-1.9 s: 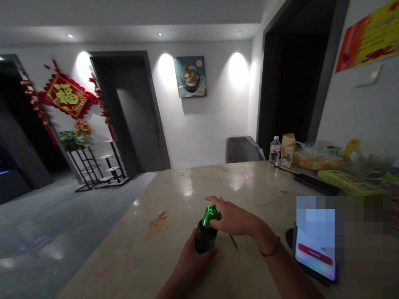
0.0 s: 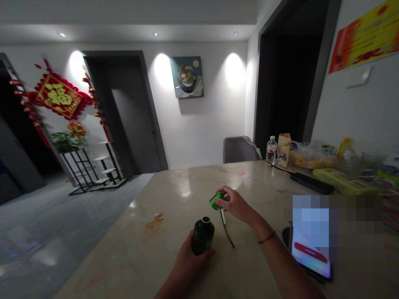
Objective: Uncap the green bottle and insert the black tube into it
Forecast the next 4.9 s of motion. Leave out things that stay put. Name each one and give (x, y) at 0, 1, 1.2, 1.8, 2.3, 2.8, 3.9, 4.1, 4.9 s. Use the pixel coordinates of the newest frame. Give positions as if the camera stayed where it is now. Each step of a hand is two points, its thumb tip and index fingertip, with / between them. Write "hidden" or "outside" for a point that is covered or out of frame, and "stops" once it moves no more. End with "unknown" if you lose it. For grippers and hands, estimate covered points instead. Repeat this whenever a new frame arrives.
dark green bottle: (203, 237) (202, 236) (202, 237) (202, 237) (202, 237) (202, 235) (209, 225) (209, 226) (206, 228)
shiny green bottle cap: (216, 201) (246, 198) (241, 201) (245, 201) stops
left hand: (212, 250)/(204, 230) (212, 250)/(203, 230) (212, 250)/(203, 231) (212, 250)/(203, 230) (211, 250)/(204, 229) (210, 251)/(204, 231) (204, 237)/(200, 230) (202, 236)/(200, 233) (197, 234)/(198, 236)
right hand: (215, 201)/(216, 196) (245, 203)/(247, 194) (239, 203)/(243, 194) (238, 199)/(243, 187) (208, 225)/(203, 211) (206, 245)/(200, 225) (210, 228)/(206, 208) (209, 231)/(205, 211) (205, 242)/(204, 216)

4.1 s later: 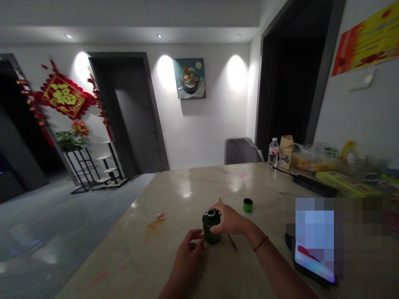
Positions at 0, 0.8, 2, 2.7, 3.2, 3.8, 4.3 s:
dark green bottle: (211, 227) (209, 228) (202, 220) stops
short white stick: (224, 211) (224, 211) (223, 209) (225, 210) (209, 195) (201, 204) (200, 207)
left hand: (205, 237)/(203, 234) (200, 234)/(200, 236) (194, 235)/(194, 224) (195, 235)/(194, 226) (192, 235)/(193, 227) (193, 236)/(194, 229) (194, 235)/(195, 231)
right hand: (212, 232)/(208, 212) (208, 243)/(207, 216) (223, 215)/(221, 209) (232, 210)/(233, 210) (212, 185)/(213, 188) (201, 196)/(201, 199) (202, 204)/(201, 204)

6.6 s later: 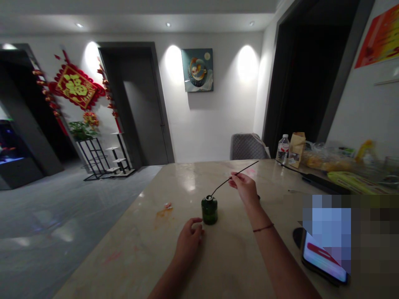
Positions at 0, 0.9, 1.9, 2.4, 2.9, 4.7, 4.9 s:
dark green bottle: (209, 211) (209, 211) (211, 206) (211, 194) (212, 189) stops
thin black tube: (233, 176) (219, 184) (217, 181) (217, 173) (218, 170) (216, 173) (216, 173)
left hand: (203, 224)/(203, 222) (202, 225)/(203, 222) (199, 226)/(202, 222) (199, 228)/(202, 224) (199, 229)/(203, 225) (201, 226)/(205, 224) (198, 225)/(189, 206)
right hand: (232, 175)/(232, 175) (212, 190)/(212, 198) (206, 214)/(211, 202) (208, 203)/(211, 193) (211, 199)/(214, 186) (210, 202)/(219, 184) (219, 207)/(224, 185)

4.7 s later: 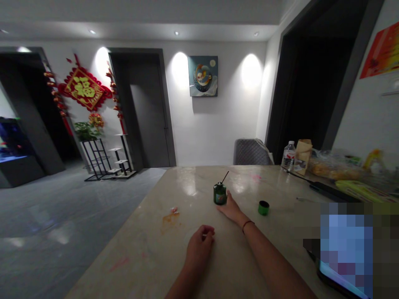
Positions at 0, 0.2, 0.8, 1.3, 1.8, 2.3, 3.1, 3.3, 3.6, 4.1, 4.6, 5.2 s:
dark green bottle: (219, 194) (219, 194) (219, 194) (219, 194) (219, 194) (219, 194) (219, 194) (219, 194) (219, 194) (219, 194) (219, 194) (218, 219)
shiny green bottle cap: (264, 208) (264, 208) (264, 208) (264, 208) (264, 208) (264, 208) (264, 208) (264, 208) (259, 205) (224, 171) (220, 181) (219, 203)
thin black tube: (224, 178) (225, 177) (225, 177) (224, 177) (225, 174) (241, 169) (254, 221) stops
short white stick: hidden hidden hidden hidden hidden (236, 178) (258, 229) stops
left hand: (211, 232)/(214, 230) (208, 231)/(198, 211) (206, 227)/(211, 221) (211, 233)/(209, 250) (210, 230)/(207, 249) (210, 230)/(207, 247) (210, 228)/(207, 245) (210, 228)/(207, 245) (210, 228)/(208, 245) (210, 229)/(208, 246) (210, 230)/(208, 245) (213, 233)/(208, 224)
right hand: (218, 207)/(226, 189) (228, 212)/(232, 190) (236, 216)/(229, 200) (219, 184)/(219, 182) (221, 181)/(220, 182) (239, 168)/(239, 170) (244, 207)/(247, 210) (254, 200)/(252, 197) (260, 210)/(259, 207) (219, 175)/(221, 171) (215, 189)/(218, 183) (216, 222)/(214, 207)

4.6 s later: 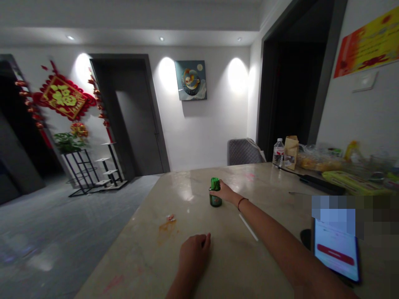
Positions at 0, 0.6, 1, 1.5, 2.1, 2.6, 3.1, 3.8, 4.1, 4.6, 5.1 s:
dark green bottle: (215, 197) (216, 223) (216, 230) (215, 231) (215, 231) (217, 231) (224, 207) stops
shiny green bottle cap: (215, 184) (215, 206) (216, 213) (214, 213) (215, 213) (215, 213) (223, 192) stops
thin black tube: (252, 221) (252, 221) (252, 221) (252, 221) (252, 221) (252, 221) (252, 221) (243, 203) (251, 206) stops
short white stick: (248, 227) (248, 227) (248, 227) (248, 227) (248, 227) (248, 227) (247, 218) (246, 209) (253, 207) stops
left hand: (209, 235)/(208, 251) (213, 238)/(206, 229) (222, 237)/(214, 229) (222, 240)/(212, 228) (222, 240)/(212, 228) (198, 241)/(199, 221) (196, 238)/(198, 225) (202, 234)/(205, 229) (224, 237)/(210, 253) (208, 222)/(212, 268) (208, 222)/(214, 239)
right hand: (211, 193)/(214, 185) (215, 226)/(211, 211) (221, 240)/(211, 216) (236, 192)/(225, 207) (230, 199)/(228, 194) (214, 241)/(219, 208) (229, 221)/(231, 203) (240, 210)/(241, 211) (237, 215)/(244, 222) (245, 201)/(255, 230) (245, 192)/(251, 208)

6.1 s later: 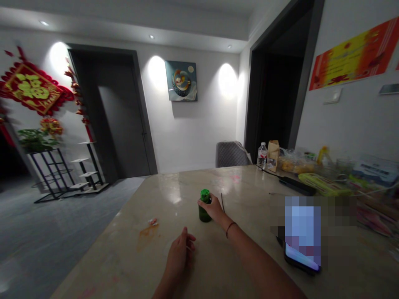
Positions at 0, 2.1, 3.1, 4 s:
dark green bottle: (205, 211) (205, 235) (205, 236) (195, 239)
shiny green bottle cap: (205, 196) (206, 221) (206, 220) (203, 224)
left hand: (188, 225)/(195, 240) (217, 244)/(199, 214) (215, 239)/(207, 227) (202, 244)/(194, 228)
right hand: (198, 202)/(202, 198) (199, 229)/(204, 219) (199, 228)/(204, 220) (201, 221)/(202, 222)

